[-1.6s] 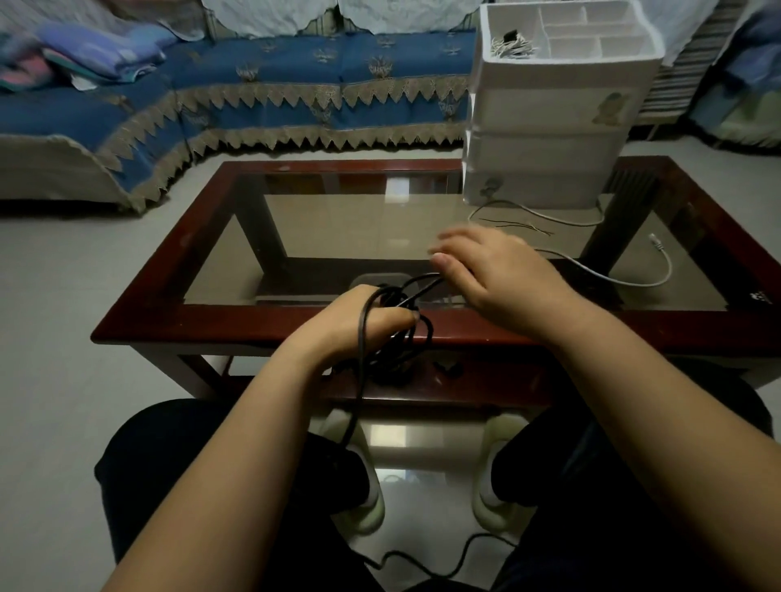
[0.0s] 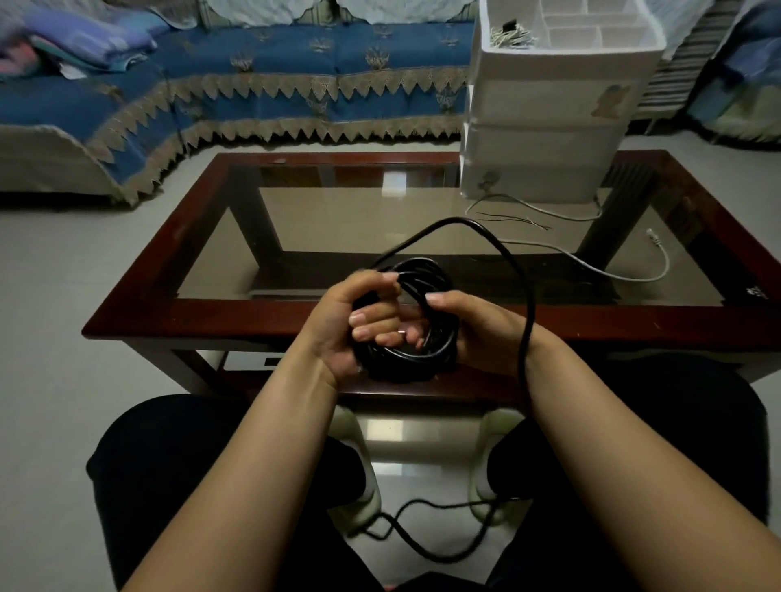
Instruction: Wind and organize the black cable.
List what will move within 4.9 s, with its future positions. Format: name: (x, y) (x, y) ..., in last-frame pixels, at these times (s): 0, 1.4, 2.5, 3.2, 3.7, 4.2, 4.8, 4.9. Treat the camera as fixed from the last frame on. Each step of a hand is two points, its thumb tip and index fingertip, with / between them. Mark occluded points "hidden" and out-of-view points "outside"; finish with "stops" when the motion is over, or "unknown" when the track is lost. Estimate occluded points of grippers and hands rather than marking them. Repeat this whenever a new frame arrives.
black cable: (408, 320) (403, 304) (386, 338) (421, 358) (419, 326) (354, 283) (377, 302) (387, 323)
left hand: (400, 274)/(384, 291) (378, 249)/(371, 290) (388, 267)/(388, 310) (444, 300)/(425, 335) (403, 258)/(414, 294) (298, 246)/(312, 271) (374, 247)/(381, 278) (407, 261)/(406, 292)
right hand: (412, 295)/(394, 308) (454, 268)/(454, 298) (377, 326)/(375, 274) (410, 313)/(420, 303) (433, 280)/(424, 296) (434, 325)/(437, 341) (386, 332)/(390, 320) (379, 323)/(383, 305)

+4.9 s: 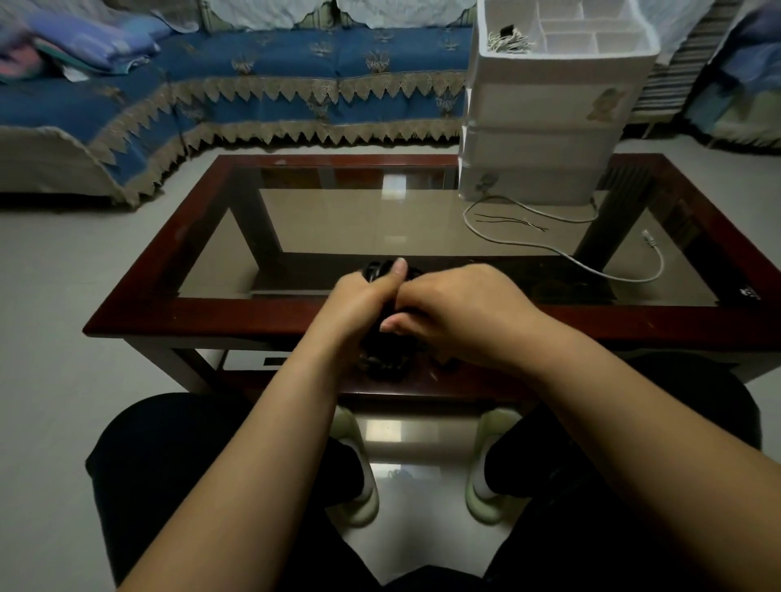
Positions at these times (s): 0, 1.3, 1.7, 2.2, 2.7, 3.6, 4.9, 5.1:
black cable: (384, 320) (364, 258) (327, 271) (374, 297) (408, 335) (402, 296) (412, 332) (414, 337)
left hand: (405, 259)/(404, 290) (334, 231)/(322, 251) (285, 235)/(296, 260) (388, 247)/(387, 281) (387, 250)/(393, 323) (379, 258)/(379, 274) (408, 258)/(415, 311) (385, 247)/(401, 328)
right hand: (377, 319)/(381, 302) (439, 277)/(449, 313) (428, 310)/(430, 310) (376, 334)/(369, 321) (381, 308)/(408, 272) (445, 279)/(444, 308) (374, 312)/(398, 266) (380, 308)/(422, 285)

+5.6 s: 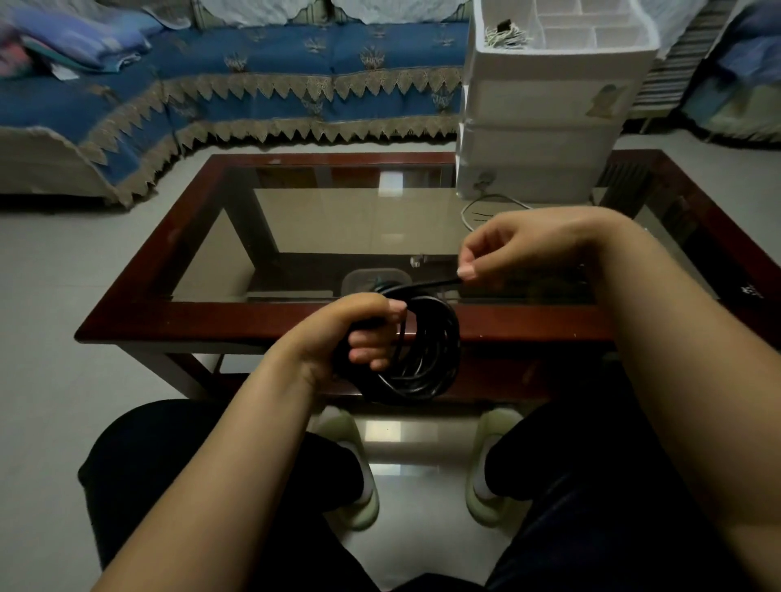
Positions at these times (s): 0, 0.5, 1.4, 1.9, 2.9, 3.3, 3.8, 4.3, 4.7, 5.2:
black cable: (405, 344) (391, 279) (372, 301) (407, 337) (437, 306) (448, 275) (455, 260) (449, 255) (442, 255) (442, 257)
left hand: (414, 315)/(378, 326) (340, 223)/(368, 257) (333, 236)/(365, 269) (387, 257)/(418, 291) (396, 251)/(424, 263) (409, 233)/(434, 243) (458, 247)/(442, 231) (434, 240)/(429, 239) (426, 241)/(421, 247) (428, 243)/(424, 250)
right hand: (464, 276)/(469, 288) (431, 288)/(429, 278) (382, 336)/(389, 317) (373, 343)/(374, 252) (379, 273)/(386, 247) (396, 239)/(428, 239) (419, 213)/(433, 235) (414, 201)/(436, 231) (513, 229)/(509, 214) (500, 224)/(510, 217)

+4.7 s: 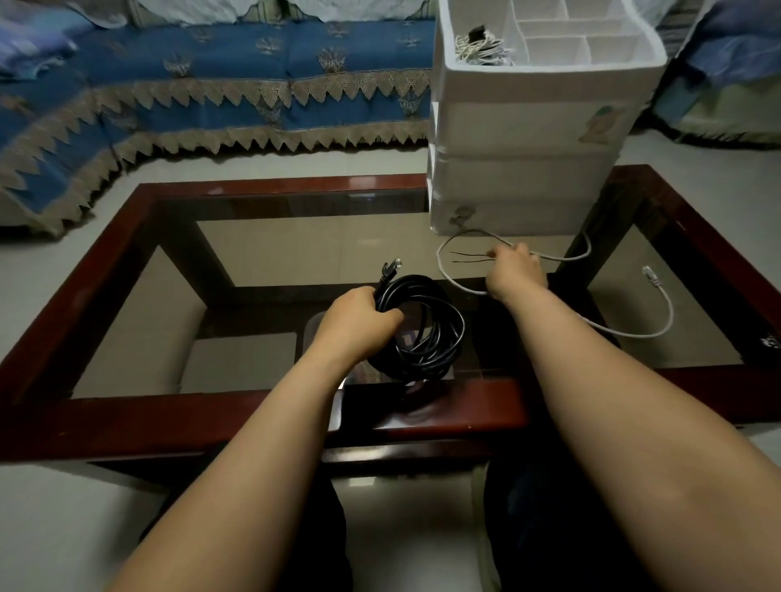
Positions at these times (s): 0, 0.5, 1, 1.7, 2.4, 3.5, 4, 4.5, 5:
black cable: (416, 328) (416, 330) (407, 330) (406, 344) (412, 341) (417, 323) (408, 337) (408, 354) (408, 355)
thin black twist tie: (483, 260) (480, 261) (440, 271) (357, 290) hidden (364, 293) (357, 287) (365, 299) (370, 303)
left hand: (395, 311)/(389, 319) (398, 313)/(393, 321) (389, 316)/(383, 323) (399, 318)/(387, 328) (420, 322)/(408, 308) (373, 268)/(407, 283) (374, 270)/(406, 308) (387, 283)/(404, 323) (391, 288)/(416, 313)
right hand: (499, 274)/(492, 254) (483, 266)/(493, 257) (470, 195)/(472, 203) (381, 298)/(410, 321) (391, 293)/(412, 327) (388, 290)/(436, 311) (381, 310)/(380, 268) (379, 335)/(365, 254) (376, 348)/(386, 296)

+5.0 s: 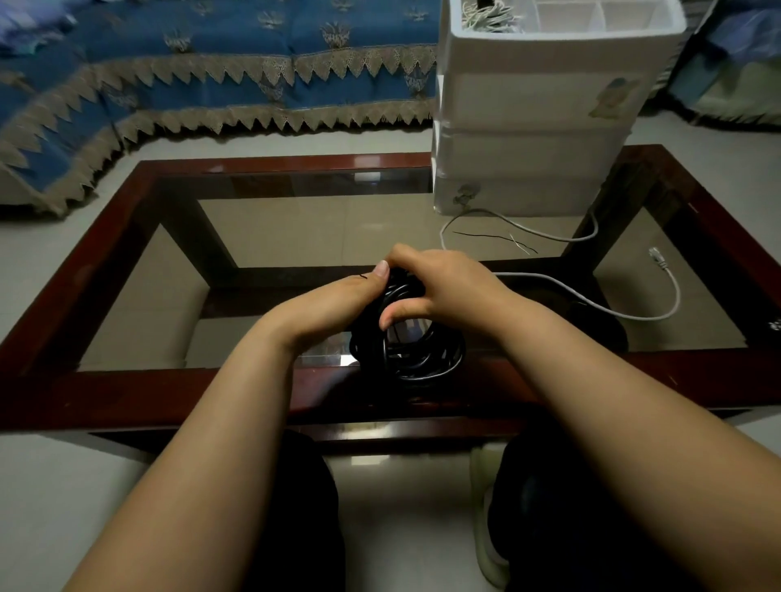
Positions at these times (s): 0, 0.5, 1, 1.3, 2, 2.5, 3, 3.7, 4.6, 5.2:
black cable: (408, 331) (411, 319) (405, 330) (400, 331) (391, 336) (388, 347) (383, 348) (376, 359) (377, 357) (397, 352)
thin black twist tie: (370, 277) (367, 276) (364, 276) (367, 280) (376, 294) (388, 307) (386, 310) hidden hidden hidden
left hand: (391, 262)/(417, 288) (379, 256)/(412, 285) (379, 268)/(378, 303) (380, 284)/(384, 306) (388, 285)/(390, 301) (391, 297)/(393, 311) (387, 299)/(393, 313) (379, 326)/(376, 342) (383, 318)/(382, 342) (391, 302)/(386, 326)
right hand: (375, 323)/(387, 271) (378, 316)/(390, 264) (372, 330)/(371, 280) (370, 338)/(380, 288) (359, 342)/(383, 293) (377, 366)/(387, 314) (382, 358)/(388, 317) (380, 360)/(379, 344) (382, 369)/(391, 338) (387, 372)/(406, 332)

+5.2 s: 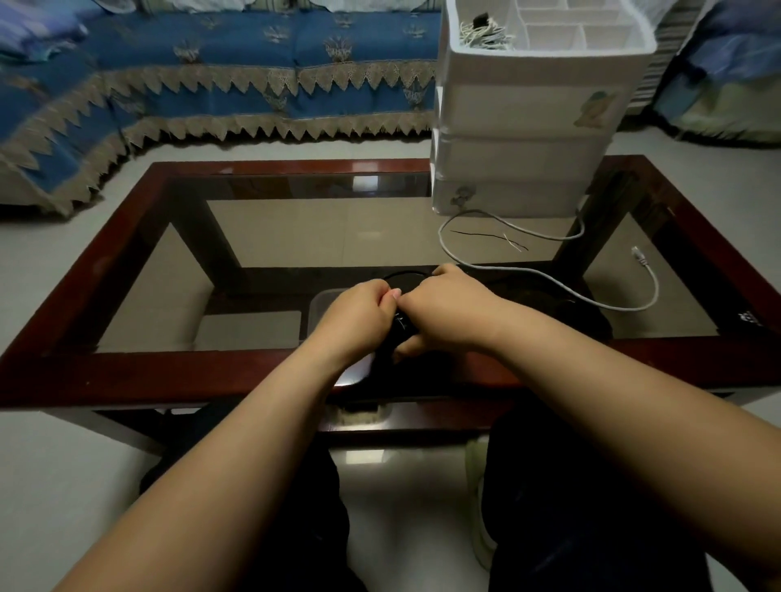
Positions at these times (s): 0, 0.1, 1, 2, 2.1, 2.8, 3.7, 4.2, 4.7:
black cable: (400, 332) (400, 332) (403, 334) (379, 264) (383, 263) (389, 285) (389, 288) (378, 243) (401, 226)
left hand: (395, 287)/(390, 309) (397, 283)/(389, 307) (389, 282)/(397, 284) (398, 258)/(408, 258) (398, 255)/(411, 257) (386, 257)/(402, 268) (393, 254)/(406, 276) (394, 246)/(388, 233) (422, 267)/(415, 233)
right hand: (391, 349)/(409, 314) (390, 343)/(404, 307) (393, 296)/(412, 317) (399, 255)/(397, 263) (399, 254)/(398, 262) (392, 273)/(393, 270) (394, 273)/(401, 278) (400, 262)/(402, 268) (406, 266)/(424, 274)

